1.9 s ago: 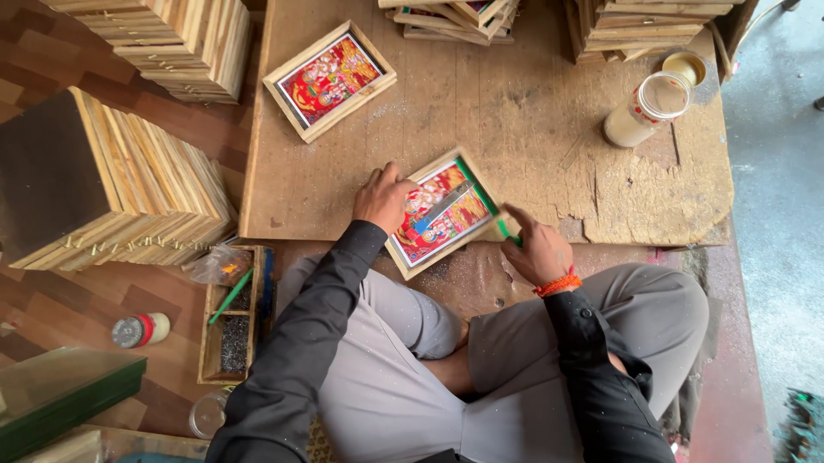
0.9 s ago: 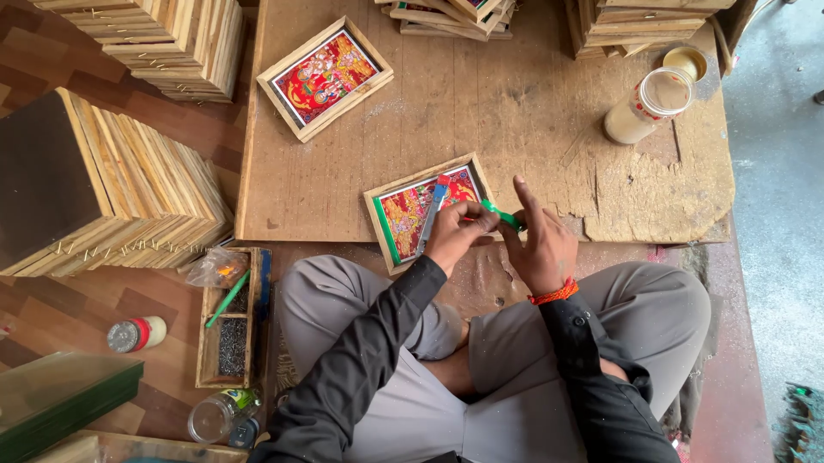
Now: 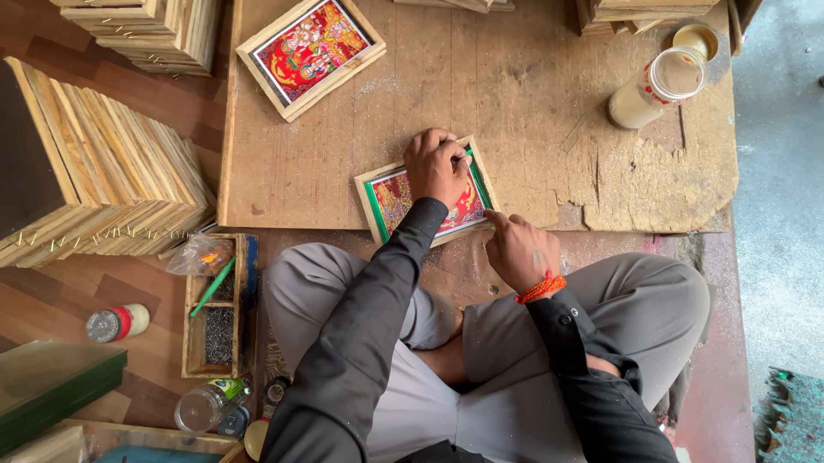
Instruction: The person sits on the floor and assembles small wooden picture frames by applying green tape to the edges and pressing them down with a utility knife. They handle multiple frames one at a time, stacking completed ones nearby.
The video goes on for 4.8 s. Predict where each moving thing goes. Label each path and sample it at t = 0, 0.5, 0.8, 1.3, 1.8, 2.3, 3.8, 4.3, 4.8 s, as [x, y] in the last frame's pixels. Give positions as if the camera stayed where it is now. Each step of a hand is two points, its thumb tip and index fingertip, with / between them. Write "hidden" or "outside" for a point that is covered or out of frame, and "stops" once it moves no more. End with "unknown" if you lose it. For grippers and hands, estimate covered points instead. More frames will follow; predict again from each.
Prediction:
wooden picture frame with red print: [425, 195] [429, 195] [429, 195] [427, 194] [428, 193] [439, 194] [435, 201] [441, 201] [432, 199]
green tape roll: [503, 218] [500, 224] [503, 228] [504, 227] [502, 225] [507, 229] [511, 232] stops
blue utility knife with red cap: hidden hidden hidden hidden hidden [456, 191] [465, 194] [373, 161] [337, 168]
left hand: [465, 158]/[459, 162] [459, 145]/[446, 134] [469, 160]/[450, 109] [468, 183]/[471, 160] [453, 191]/[479, 187] [448, 207]/[440, 180] [464, 188]/[454, 183] [383, 159]/[376, 147] [476, 212]/[491, 208]
right hand: [495, 238]/[488, 213] [498, 234]/[498, 203] [494, 232]/[498, 200] [497, 228]/[496, 197] [498, 227]/[494, 195] [501, 230]/[508, 190] [506, 236]/[503, 193] [511, 237]/[505, 192] [514, 240]/[504, 190]

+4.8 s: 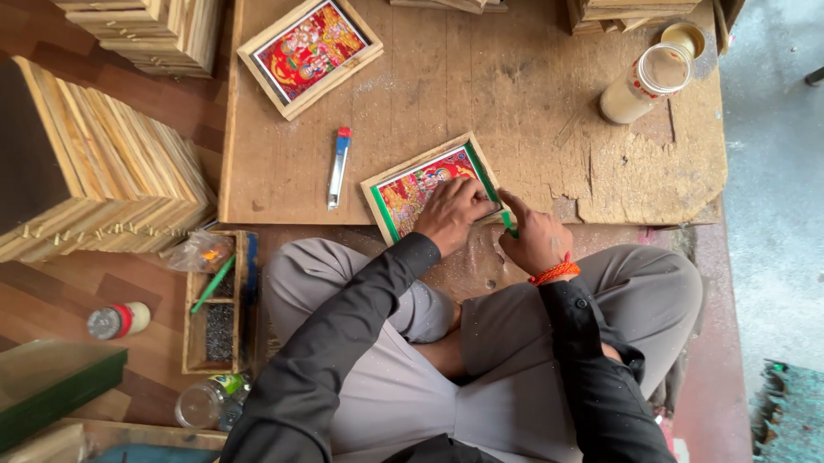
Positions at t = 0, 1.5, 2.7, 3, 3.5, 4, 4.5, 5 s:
wooden picture frame with red print: [430, 195] outside stops
wooden picture frame with red print: [309, 49] [308, 50] [468, 216] [436, 186] stops
green tape roll: [511, 231] [519, 203] [592, 178] [553, 181] [516, 195] [517, 197] [510, 204] [505, 206]
left hand: [473, 208]/[489, 204] [341, 112]/[320, 77] [454, 253]/[467, 234] [437, 233]/[439, 222] [504, 199]/[501, 190] [511, 216]/[511, 199] [496, 219]/[488, 211] [494, 202]/[486, 211]
right hand: [511, 236]/[500, 187] [518, 199]/[555, 154] [594, 175]/[639, 155] [556, 177]/[578, 155] [516, 195]/[522, 189] [516, 203]/[527, 201] [510, 213]/[520, 215] [509, 212]/[518, 211]

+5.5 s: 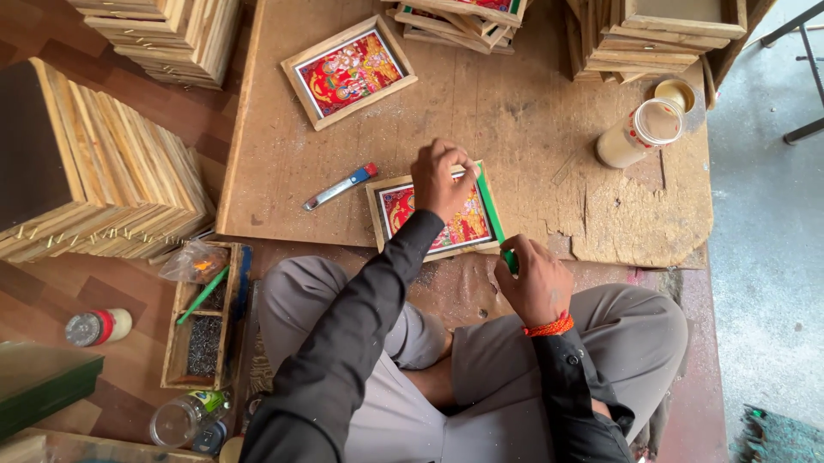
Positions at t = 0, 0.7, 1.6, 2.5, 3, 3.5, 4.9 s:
blue utility knife with red cap: [340, 186] [340, 186] [340, 186] [353, 187] [432, 199] [460, 215] [377, 146]
left hand: [474, 168]/[463, 173] [475, 178]/[466, 180] [474, 199]/[475, 205] [355, 193]/[353, 172] [434, 195]/[418, 188] [458, 211]/[441, 201] [467, 228]/[484, 229]
right hand: [500, 257]/[509, 249] [500, 265]/[494, 238] [504, 259]/[504, 223] [499, 254]/[499, 217] stops

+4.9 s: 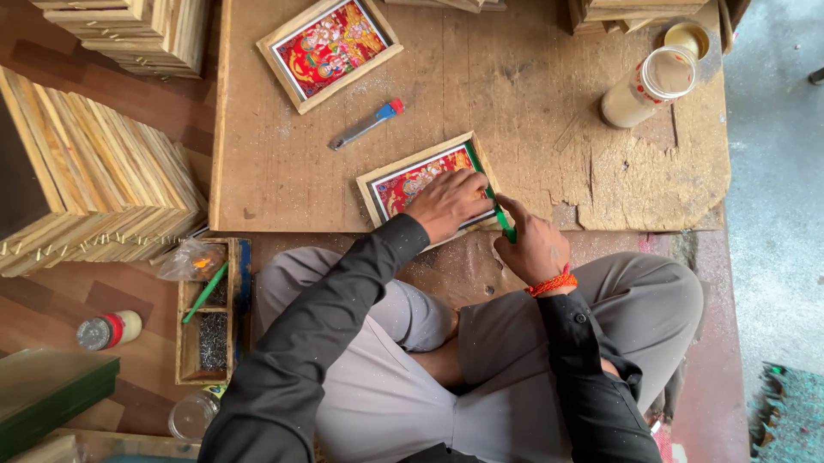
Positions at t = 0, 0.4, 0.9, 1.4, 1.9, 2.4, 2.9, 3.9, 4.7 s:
green tape roll: [510, 234] [510, 232] [528, 208] [500, 209] [503, 234] hidden hidden [498, 230] [501, 232]
left hand: [468, 202]/[486, 202] [466, 208]/[493, 210] [389, 190]/[393, 154] [491, 231]/[492, 215] [460, 146]/[451, 145] [465, 151]/[458, 153] [468, 150]/[462, 146] [448, 188]/[479, 188] [407, 136]/[414, 115]
right hand: [503, 239]/[497, 194] [502, 238]/[502, 193] [527, 206]/[559, 163] [493, 217]/[522, 169] [494, 232]/[498, 222] [495, 242]/[486, 215] [498, 238]/[489, 214] [492, 234]/[494, 197] [492, 232]/[491, 194]

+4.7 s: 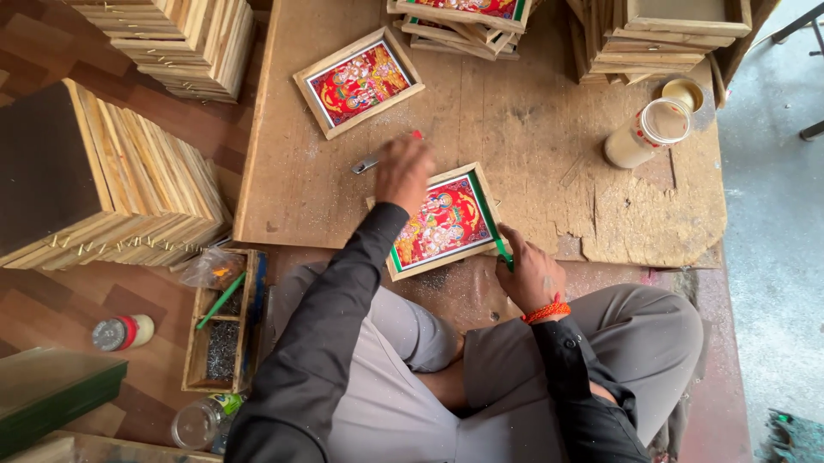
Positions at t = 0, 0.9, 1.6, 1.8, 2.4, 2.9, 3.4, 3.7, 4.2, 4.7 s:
wooden picture frame with red print: [435, 220] [434, 219] [434, 221] [433, 221] [434, 221] [431, 222] outside outside stops
wooden picture frame with red print: [358, 82] [358, 82] [358, 82] [358, 82] [358, 82] [358, 82] [358, 82] [358, 79] [425, 74] [466, 125]
green tape roll: [509, 261] [507, 261] [507, 261] [507, 260] [510, 260] [531, 238] [528, 241] [517, 242] [527, 229] [556, 206]
blue utility knife with red cap: [381, 154] [460, 202] [418, 184] [363, 142] [328, 192] stops
left hand: [424, 167]/[431, 149] [457, 190]/[442, 184] [413, 170]/[403, 167] [365, 150]/[363, 133] [469, 235]/[490, 241] [448, 267]/[457, 249] [458, 61]/[471, 28] [370, 134]/[361, 105] [363, 86]/[371, 69] [410, 142]/[416, 132]
right hand: [500, 260]/[501, 224] [500, 263]/[501, 227] [501, 263]/[502, 225] [502, 265]/[499, 223] [507, 269]/[501, 224] [527, 236]/[561, 198] [523, 239]/[558, 198] [514, 241]/[548, 196] [518, 229]/[554, 188] [547, 187]/[592, 157]

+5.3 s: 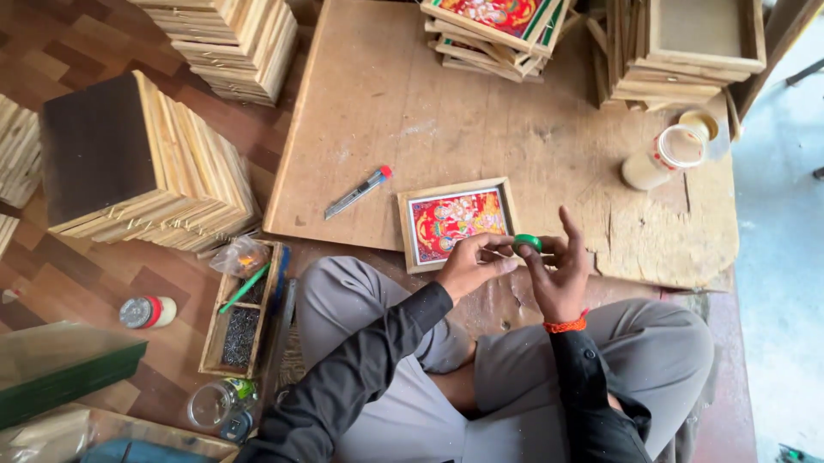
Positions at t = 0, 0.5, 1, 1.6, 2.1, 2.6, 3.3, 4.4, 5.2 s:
green tape roll: [527, 244] [525, 249] [522, 278] [519, 269] stops
blue utility knife with red cap: [358, 192] [358, 192] [358, 192] [358, 192] [358, 192] [358, 192] [360, 191] [497, 205] [361, 179]
left hand: [512, 265]/[514, 244] [511, 235]/[507, 235] [499, 196]/[494, 195] [495, 194]/[489, 184] [479, 198]/[499, 195] [479, 220]/[521, 241] [373, 190]/[365, 174] [502, 198]/[489, 186] [492, 244]/[494, 246]
right hand: [524, 249]/[566, 209] [521, 250]/[539, 225] [522, 281]/[517, 254] [519, 277]/[513, 253] [514, 273]/[528, 241] [519, 273]/[525, 239] [518, 274]/[521, 234] [517, 273]/[519, 236] [520, 283]/[520, 235]

